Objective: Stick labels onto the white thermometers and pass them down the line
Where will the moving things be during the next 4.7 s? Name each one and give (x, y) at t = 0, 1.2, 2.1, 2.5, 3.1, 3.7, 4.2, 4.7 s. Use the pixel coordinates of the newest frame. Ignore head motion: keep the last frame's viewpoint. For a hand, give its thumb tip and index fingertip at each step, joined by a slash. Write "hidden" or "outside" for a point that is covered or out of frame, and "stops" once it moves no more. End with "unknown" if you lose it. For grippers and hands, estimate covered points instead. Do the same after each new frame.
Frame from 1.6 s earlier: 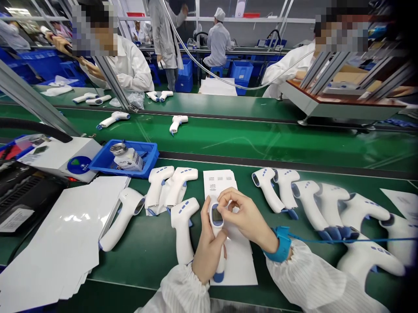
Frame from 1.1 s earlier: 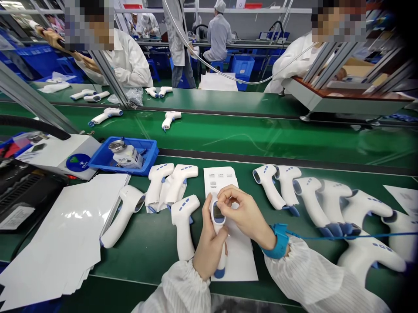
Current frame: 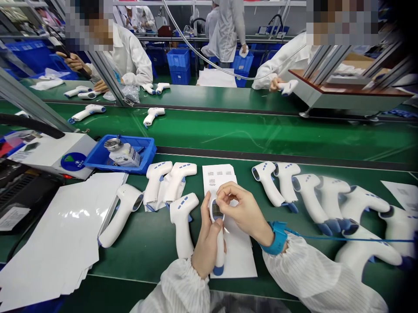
white and blue thermometer: (218, 226) hidden (214, 225) (215, 223) (215, 226) (215, 227) (207, 175) hidden
right hand: (220, 201)/(219, 204) (221, 207)/(225, 211) (218, 207)/(220, 202) (218, 205)/(221, 201) (218, 209)/(219, 201) (214, 200)/(215, 192) (208, 192)/(206, 184) unknown

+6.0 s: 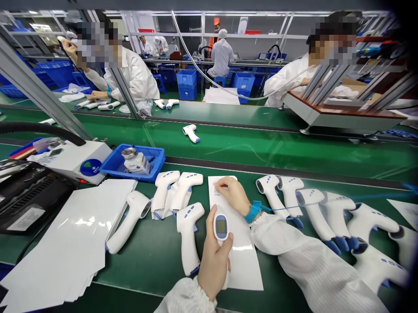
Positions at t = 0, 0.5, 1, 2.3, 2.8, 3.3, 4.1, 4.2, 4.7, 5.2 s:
left hand: (231, 226)/(212, 209) (229, 227)/(212, 209) (231, 230)/(216, 204) (230, 239)/(217, 207) (230, 232)/(216, 207) (226, 229)/(214, 206) (219, 220)/(217, 207) (219, 220)/(218, 208) (223, 221)/(218, 207) (238, 240)/(222, 207)
right hand: (218, 186)/(216, 189) (230, 202)/(230, 204) (233, 231)/(236, 234) (228, 216)/(228, 219) (228, 216)/(228, 219) (229, 216)/(228, 219) (227, 210)/(227, 213) (229, 209)/(231, 213) (230, 226)/(232, 218) (229, 216)/(227, 214)

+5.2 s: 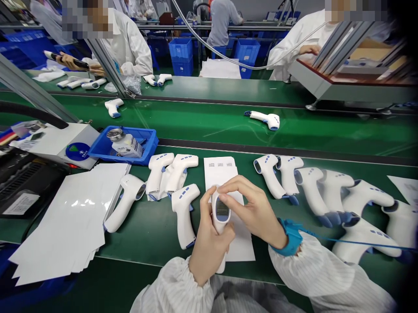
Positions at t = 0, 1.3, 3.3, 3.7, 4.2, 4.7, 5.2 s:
white and blue thermometer: (221, 219) (236, 109) (157, 112) stops
white and blue thermometer: (265, 119) (265, 119) outside (221, 227) (226, 217) (224, 218) (222, 218)
left hand: (231, 219)/(215, 188) (178, 190)/(179, 175) (83, 283)/(32, 280) (228, 218)/(213, 194) (232, 210)/(216, 186) (231, 211)/(218, 187) (229, 213)/(218, 187)
right hand: (222, 196)/(219, 195) (237, 113)/(237, 109) (216, 195)/(217, 196) (248, 226)/(244, 226) (243, 224)/(242, 227) (235, 214)/(236, 219) (225, 197)/(227, 201)

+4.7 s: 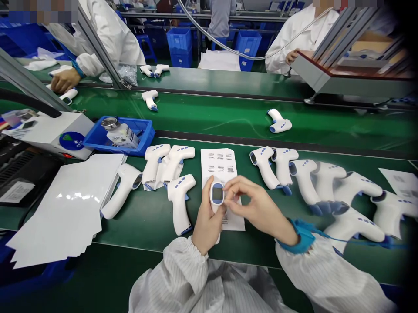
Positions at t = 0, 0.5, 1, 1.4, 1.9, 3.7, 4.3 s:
white and blue thermometer: (217, 203) (217, 205) (217, 205) (216, 206) (217, 204) (186, 102) (186, 102)
white and blue thermometer: (279, 122) (279, 122) (279, 122) (279, 122) (279, 122) hidden (215, 203)
right hand: (228, 201)/(229, 205) (219, 185)/(221, 188) (219, 185)/(221, 188) (219, 184)/(219, 187) (213, 195)/(214, 183) (216, 193)/(209, 191) (237, 192)/(234, 193)

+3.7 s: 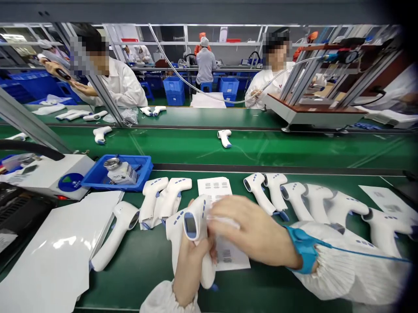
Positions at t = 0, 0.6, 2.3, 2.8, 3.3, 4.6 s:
white and blue thermometer: hidden (217, 239) hidden (209, 250) (221, 242) (222, 243)
right hand: (216, 230)/(209, 228) (236, 224)/(234, 226) unknown

